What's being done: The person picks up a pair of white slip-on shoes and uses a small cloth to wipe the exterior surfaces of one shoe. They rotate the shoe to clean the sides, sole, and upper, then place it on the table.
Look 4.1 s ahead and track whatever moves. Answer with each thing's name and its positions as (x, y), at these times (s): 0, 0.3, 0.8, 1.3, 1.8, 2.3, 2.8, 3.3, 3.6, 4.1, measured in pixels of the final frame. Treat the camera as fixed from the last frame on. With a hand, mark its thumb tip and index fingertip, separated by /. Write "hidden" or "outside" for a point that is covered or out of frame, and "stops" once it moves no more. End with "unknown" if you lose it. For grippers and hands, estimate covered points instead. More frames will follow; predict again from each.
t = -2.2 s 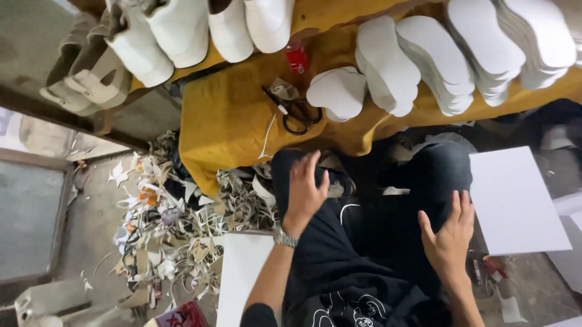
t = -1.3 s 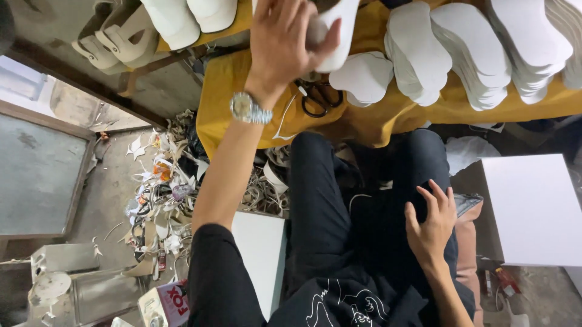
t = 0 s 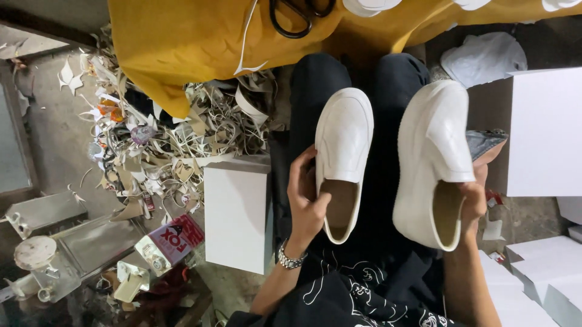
white slip-on shoe: (342, 163) (334, 160) (345, 146) (345, 145) (345, 170) (319, 177) (305, 195) (280, 243) stops
white slip-on shoe: (434, 163) (446, 163) (405, 153) stops
small beige cloth: hidden hidden hidden hidden hidden hidden outside (235, 41) (385, 165) (376, 186)
left hand: (326, 187)/(315, 151) (317, 195)/(305, 153) (355, 187)/(330, 153) (370, 181)/(360, 178) (337, 215)/(350, 181) (340, 217)/(329, 174) (343, 235)/(343, 220) (281, 168)/(243, 119) (359, 169)/(353, 136) (353, 168)/(338, 159)
right hand: (464, 185)/(464, 158) (458, 173)/(458, 135) (415, 171)/(445, 125) (443, 179)/(445, 163) (438, 196)/(434, 188) (438, 162)/(439, 152) outside (290, 15)/(281, 7) (408, 157)/(406, 137) (395, 179)/(418, 152)

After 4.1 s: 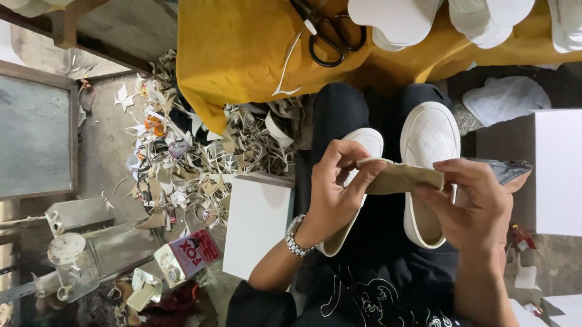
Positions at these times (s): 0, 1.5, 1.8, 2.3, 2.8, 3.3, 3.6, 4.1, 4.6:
white slip-on shoe: (355, 186) (355, 186) (355, 186) (355, 186) (355, 186) (345, 182) (347, 182) (323, 210) (329, 201)
small beige cloth: (402, 178) (403, 191) (416, 218) (408, 239) (438, 210) (449, 192) (409, 221) (356, 245) (356, 210)
left hand: (380, 167)/(366, 160) (374, 199)/(385, 183) (388, 219)/(386, 201) (397, 223)/(387, 208) (383, 221)/(364, 207) (364, 204)/(366, 187) (364, 209)/(365, 197) (315, 226)/(332, 216) (314, 202)/(327, 187)
right hand: (418, 187)/(440, 162) (429, 197)/(425, 182) (437, 226)/(440, 220) (430, 238)/(424, 232) (449, 221)/(454, 214) (456, 198)/(450, 179) (416, 221)/(407, 210) (359, 246)/(355, 237) (359, 203)/(359, 197)

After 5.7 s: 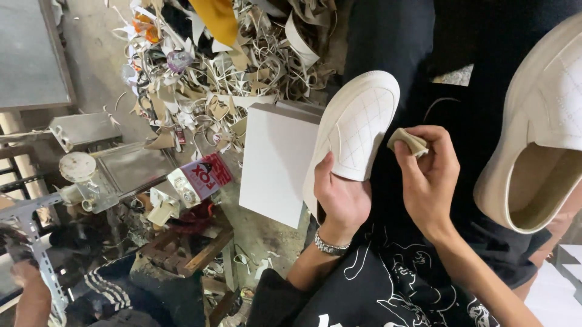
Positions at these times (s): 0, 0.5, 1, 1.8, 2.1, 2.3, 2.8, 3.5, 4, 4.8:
white slip-on shoe: (351, 138) (352, 131) (351, 130) (354, 140) (354, 139) (353, 140) (346, 145) (352, 158) (350, 154) (360, 159)
small beige cloth: (407, 142) (400, 108) (396, 113) (385, 150) (387, 145) (383, 138) (395, 122) (396, 149) (383, 153) (406, 152)
left hand: (329, 147)/(342, 117) (335, 150)/(347, 119) (338, 153)/(345, 120) (326, 169)/(329, 154) (336, 172)/(348, 146) (341, 172)/(356, 144) (336, 174)/(350, 154) (342, 188)/(361, 158) (365, 197)/(351, 184) (317, 175)/(367, 153)
right hand: (402, 140)/(409, 128) (390, 102)/(398, 97) (387, 109)/(393, 103) (383, 139)/(388, 134) (384, 132)/(390, 128) (386, 130)/(385, 125) (388, 124)/(388, 118) (383, 142)/(390, 138) (387, 140)/(389, 135) (396, 151)/(401, 144)

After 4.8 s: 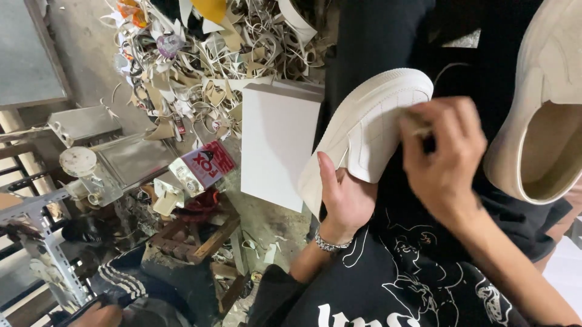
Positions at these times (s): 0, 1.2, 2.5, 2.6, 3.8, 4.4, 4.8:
white slip-on shoe: (364, 134) (310, 115) (328, 177) (341, 178) (359, 137) (353, 143) (344, 151)
small beige cloth: (415, 123) (395, 110) (372, 146) (407, 128) (360, 178) (453, 88) (371, 135)
left hand: (319, 154)/(371, 127) (344, 127)/(306, 151) (385, 198)/(389, 190) (396, 200)/(385, 193) (345, 186)/(355, 170) (299, 174)/(347, 140) (332, 179)/(343, 153)
right hand: (404, 122)/(409, 114) (388, 110)/(392, 98) (369, 136)/(373, 131) (390, 126)/(393, 120) (375, 171)/(363, 159) (431, 89)/(441, 87) (367, 135)/(364, 128)

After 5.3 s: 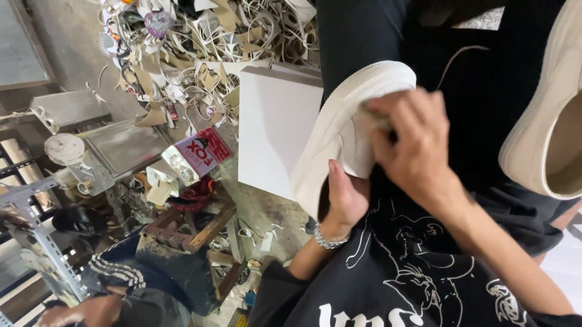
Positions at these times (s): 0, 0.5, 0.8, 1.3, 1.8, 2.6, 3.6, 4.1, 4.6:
white slip-on shoe: (346, 134) (328, 104) (316, 102) (324, 108) (328, 115) (338, 127) (343, 133) (357, 108) (358, 89)
small beige cloth: (375, 115) (422, 96) (386, 81) (409, 85) (419, 83) (408, 94) (493, 84) (432, 126) (399, 96)
left hand: (357, 175)/(338, 165) (344, 127)/(329, 141) (358, 111)/(323, 137) (366, 123)/(333, 157) (365, 122)/(333, 156) (367, 133)/(359, 112) (304, 169)/(318, 132) (293, 147)/(330, 104) (289, 117)/(347, 80)
right hand: (376, 111)/(376, 103) (409, 90)/(415, 81) (388, 77)/(379, 69) (409, 84)/(407, 74) (411, 81)/(409, 66) (403, 85)/(404, 77) (486, 77)/(490, 75) (425, 123)/(432, 116) (391, 82)/(403, 88)

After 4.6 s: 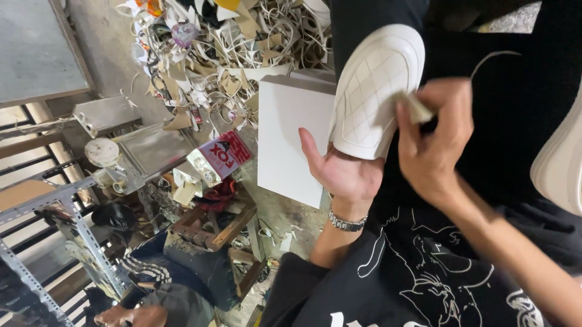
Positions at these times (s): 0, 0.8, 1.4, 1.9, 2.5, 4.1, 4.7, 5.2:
white slip-on shoe: (373, 98) (372, 101) (378, 105) (388, 107) (377, 118) (350, 151) (363, 158) (369, 127)
small beige cloth: (414, 107) (446, 67) (408, 131) (423, 146) (391, 154) (384, 182) (428, 207) (361, 162)
left hand: (303, 127)/(361, 89) (304, 129)/(359, 93) (304, 138)/(356, 97) (332, 152)/(355, 127) (326, 175)/(383, 128) (400, 202)/(395, 166) (398, 228)/(390, 211) (417, 229)/(404, 208)
right hand: (405, 93)/(418, 99) (431, 61)/(443, 70) (402, 147)/(395, 135) (413, 146)/(415, 143) (406, 138)/(408, 137) (394, 166)/(393, 173) (419, 210)/(412, 190) (370, 163)/(363, 157)

